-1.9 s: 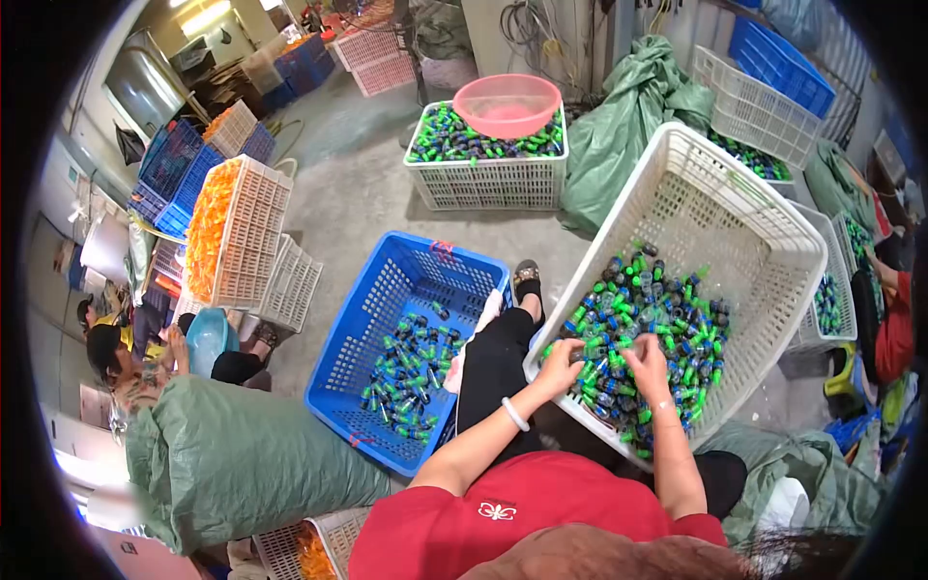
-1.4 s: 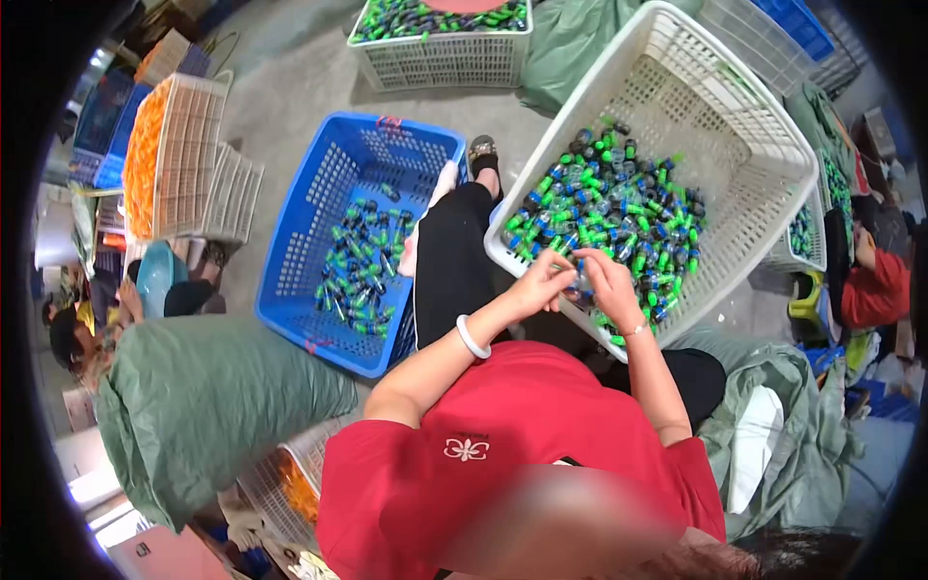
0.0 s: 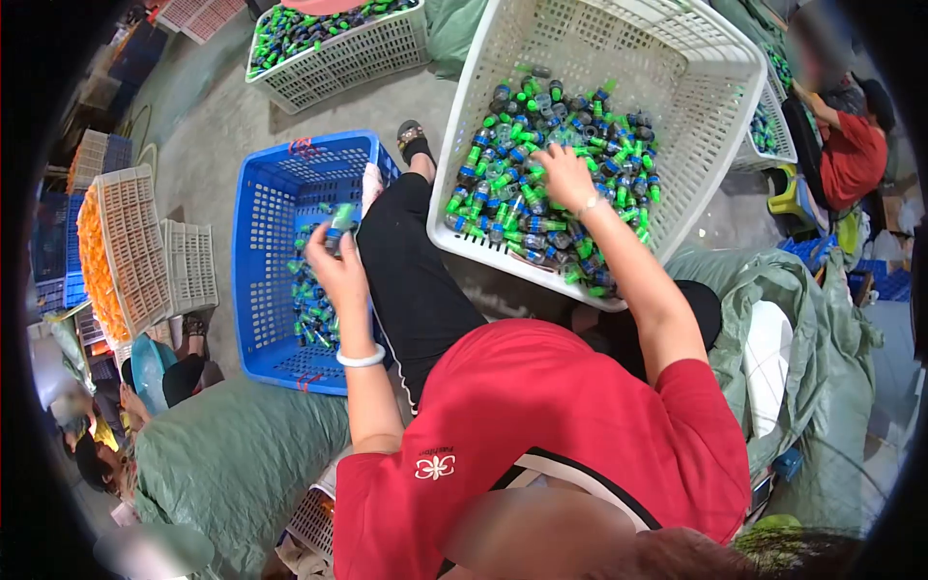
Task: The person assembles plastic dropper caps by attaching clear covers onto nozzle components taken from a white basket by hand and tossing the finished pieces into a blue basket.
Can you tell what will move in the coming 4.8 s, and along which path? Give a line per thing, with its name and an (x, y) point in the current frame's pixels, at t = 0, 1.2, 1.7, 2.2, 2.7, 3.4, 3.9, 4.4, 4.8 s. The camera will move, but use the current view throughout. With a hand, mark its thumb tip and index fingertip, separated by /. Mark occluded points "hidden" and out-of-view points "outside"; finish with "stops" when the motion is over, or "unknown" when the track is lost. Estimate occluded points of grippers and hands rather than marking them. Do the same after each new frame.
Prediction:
green and blue nozzle: hidden (505, 192) (524, 223) (533, 226) (539, 235) (416, 207) hidden hidden hidden
clear plastic cover: hidden (583, 194) (545, 219) (545, 221) (553, 229) (427, 199) hidden hidden hidden
green and blue nozzle: hidden hidden hidden hidden hidden hidden (502, 165) (514, 161) (528, 210)
clear plastic cover: hidden hidden hidden hidden hidden hidden (564, 118) (561, 179) (540, 206)
left hand: (352, 236)/(337, 228) (514, 205)/(500, 195) (519, 220)/(519, 221) (539, 233)/(530, 226) (539, 239)/(528, 226) (418, 224)/(406, 207) (507, 175)/(505, 166) (511, 166)/(502, 141) (530, 229)/(526, 208)
right hand: (541, 180)/(534, 160) (579, 196)/(585, 188) (541, 225)/(545, 216) (547, 228)/(553, 224) (552, 235)/(547, 222) (549, 192)/(550, 169) (557, 142)/(560, 131) (559, 181)/(564, 170) (545, 201)/(547, 197)

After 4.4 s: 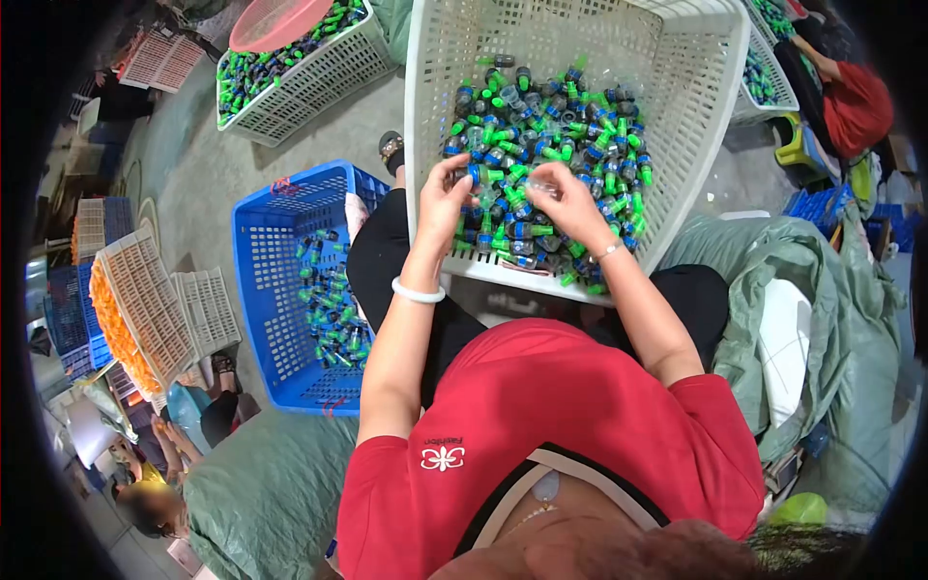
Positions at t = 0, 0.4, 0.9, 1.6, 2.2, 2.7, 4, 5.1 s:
large white plastic basket: (568, 130) (568, 130) (568, 130) (568, 130) (571, 176) (563, 176) (556, 193) (555, 185)
green and blue nozzle: (480, 174) (497, 230) (500, 249) (506, 290) hidden hidden hidden hidden
clear plastic cover: (534, 184) (509, 224) (510, 247) (519, 286) hidden hidden hidden hidden
left hand: (477, 180)/(464, 155) (503, 250)/(496, 228) (502, 261)/(494, 237) (498, 304)/(499, 279) (347, 308)/(332, 293) (378, 318)/(366, 305) (363, 332)/(360, 326) (511, 286)/(515, 278)
right hand: (532, 187)/(536, 173) (512, 220)/(516, 213) (502, 226)/(506, 232) (510, 302)/(515, 299) (505, 289)/(509, 269) (510, 288)/(504, 277) (519, 295)/(505, 281) (548, 301)/(543, 296)

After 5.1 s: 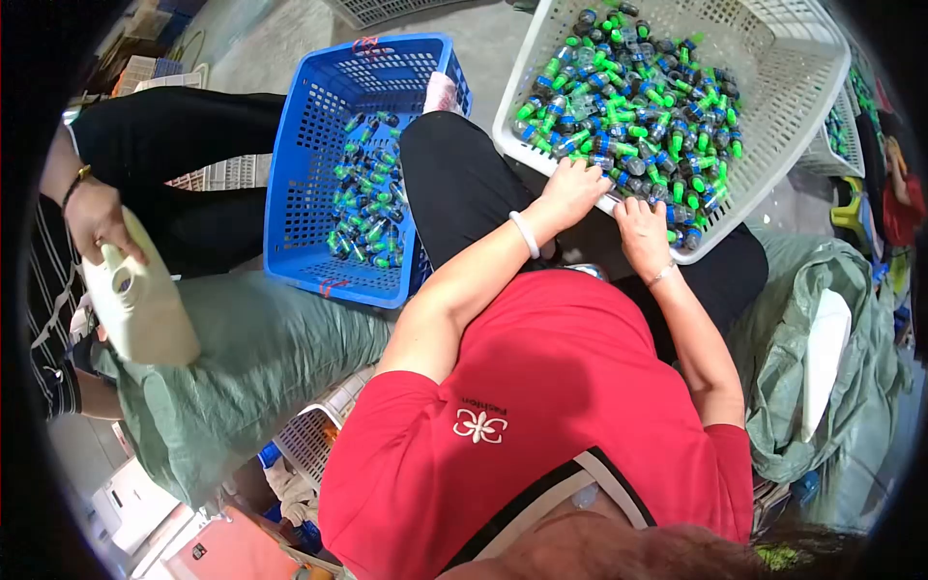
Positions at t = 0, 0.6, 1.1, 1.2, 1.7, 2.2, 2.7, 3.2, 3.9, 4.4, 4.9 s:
large white plastic basket: (670, 101) (686, 87) (686, 87) (686, 87) (686, 87) (686, 87) (686, 87) (670, 110) (675, 97) stops
green and blue nozzle: hidden hidden (562, 96) (575, 99) (606, 125) (613, 148) (437, 91) hidden hidden hidden hidden
clear plastic cover: hidden hidden (600, 97) (613, 102) (620, 128) (624, 151) (446, 85) hidden hidden hidden hidden
left hand: (592, 193)/(598, 186) (563, 138)/(565, 120) (556, 102)/(556, 77) (562, 99)/(557, 79) (608, 133)/(605, 116) (598, 143)/(603, 141) (435, 101)/(425, 95) (487, 79)/(476, 66) (519, 80)/(505, 77) (561, 81)/(563, 57) (557, 97)/(567, 81)
right hand: (626, 221)/(622, 215) (627, 150)/(626, 140) (603, 108)/(604, 94) (616, 113)/(618, 97) (626, 130)/(623, 134) (618, 165)/(624, 136) (728, 161)/(759, 147) (738, 189)/(755, 187) (754, 194)/(776, 184) (849, 337)/(858, 327) (691, 83)/(686, 74)

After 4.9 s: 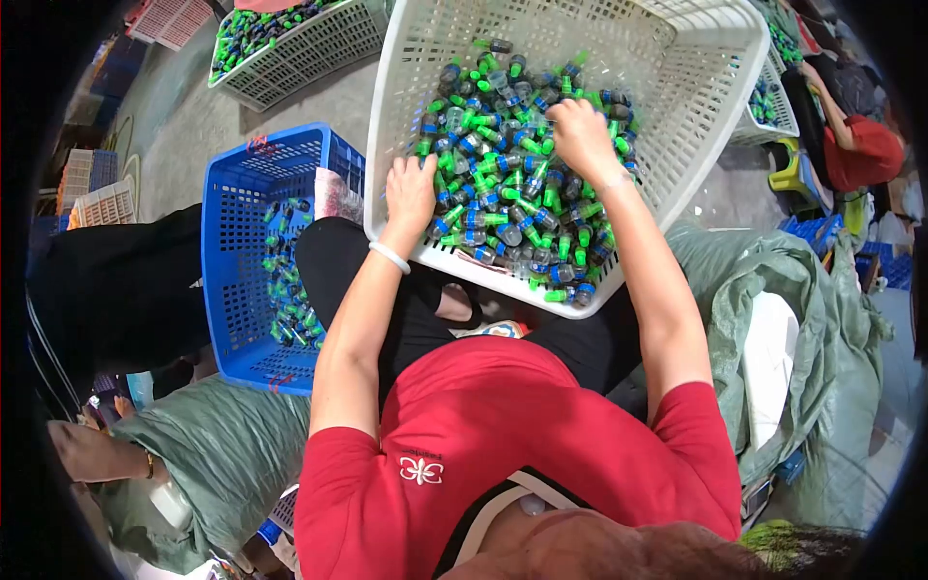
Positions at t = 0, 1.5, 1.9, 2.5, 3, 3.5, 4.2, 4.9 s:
green and blue nozzle: hidden (480, 258) (473, 277) hidden hidden hidden hidden hidden
clear plastic cover: hidden (496, 253) (486, 272) hidden hidden hidden hidden hidden
green and blue nozzle: hidden hidden hidden hidden (457, 150) (485, 194) (494, 224) (475, 243)
clear plastic cover: hidden hidden hidden hidden (542, 180) (501, 178) (511, 216) (491, 245)
left hand: (425, 178)/(432, 157) (481, 274)/(479, 249) (470, 287)/(467, 261) (393, 202)/(392, 189) (455, 164)/(449, 139) (478, 200)/(478, 189) (483, 231)/(486, 222) (469, 253)/(471, 232)
right hand: (563, 124)/(556, 114) (492, 261)/(494, 250) (479, 276)/(481, 269) (455, 172)/(450, 158) (548, 181)/(550, 162) (502, 195)/(510, 160) (498, 235)/(515, 200) (488, 257)/(490, 231)

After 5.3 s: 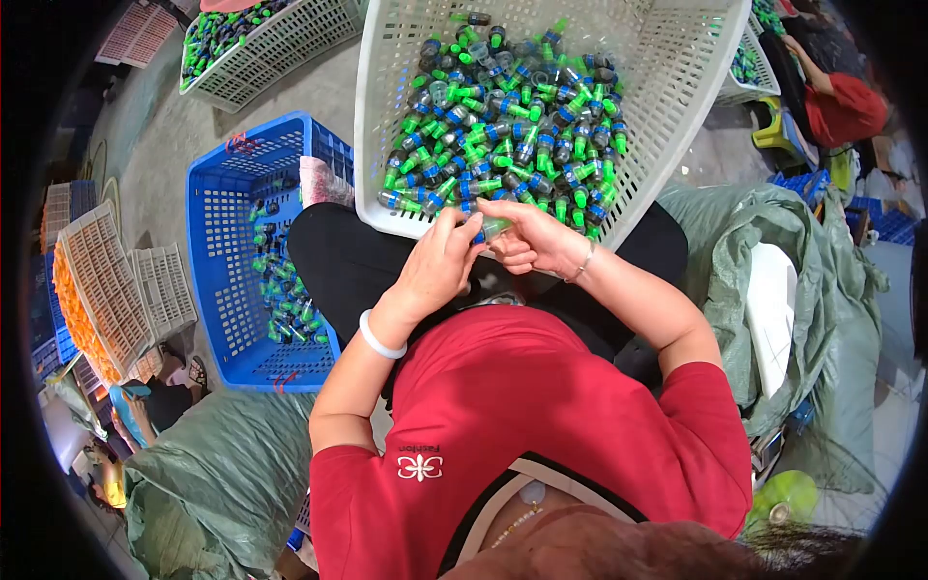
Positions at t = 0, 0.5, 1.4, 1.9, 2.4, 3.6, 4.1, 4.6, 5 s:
green and blue nozzle: (484, 229) (261, 239) hidden hidden hidden hidden hidden hidden hidden
clear plastic cover: (496, 226) (257, 239) hidden hidden hidden hidden hidden hidden hidden
green and blue nozzle: hidden hidden (464, 149) (471, 154) (460, 173) hidden hidden hidden hidden
clear plastic cover: hidden hidden (508, 106) (504, 107) (474, 166) hidden hidden hidden hidden
left hand: (476, 246)/(478, 216) (324, 218)/(312, 201) (470, 162)/(460, 140) (470, 172)/(462, 153) (465, 188)/(453, 162) (265, 252)/(242, 249) (449, 207)/(437, 185) (446, 208)/(438, 187) (455, 206)/(441, 185)
right hand: (474, 219)/(478, 219) (534, 77)/(536, 69) (527, 102)/(526, 92) (513, 121)/(510, 114) (487, 164)/(488, 154) (549, 106)/(560, 85) (591, 49)/(609, 26) (569, 66)/(590, 47) (533, 102)/(541, 76)

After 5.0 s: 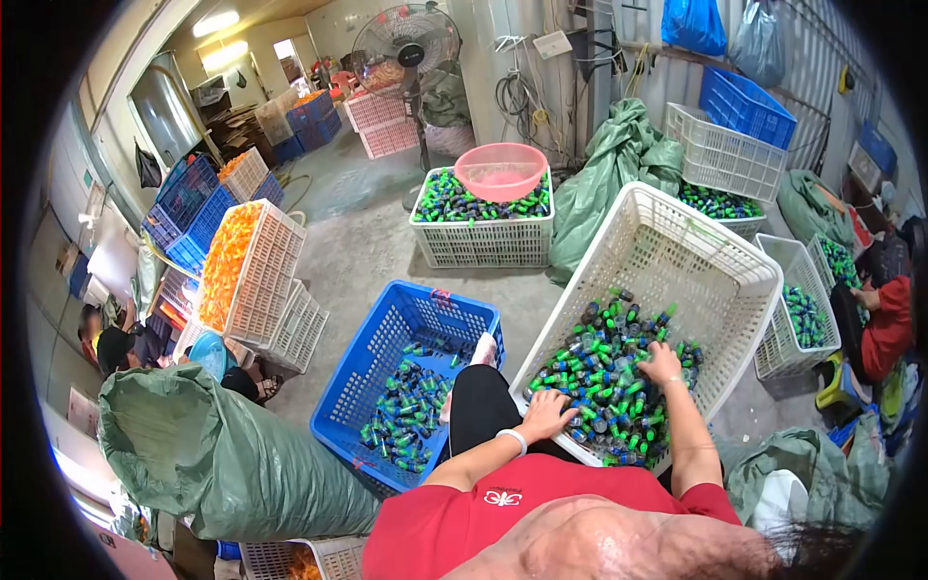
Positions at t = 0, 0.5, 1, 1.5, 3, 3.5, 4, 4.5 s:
green and blue nozzle: hidden hidden (601, 400) (609, 397) (591, 420) (585, 426) (436, 365) hidden
clear plastic cover: hidden hidden hidden (625, 393) (597, 422) (596, 428) (442, 359) hidden
left hand: (571, 414)/(568, 398) (585, 416)/(579, 397) (606, 421)/(598, 402) (602, 395)/(601, 396) (583, 423)/(584, 416) (585, 433)/(589, 416) (442, 371)/(436, 361) (576, 422)/(578, 408)
right hand: (640, 363)/(651, 347) (610, 392)/(615, 371) (620, 407)/(624, 385) (635, 390)/(634, 385) (595, 425)/(599, 420) (601, 417)/(598, 430) (639, 405)/(646, 393) (633, 399)/(635, 390)

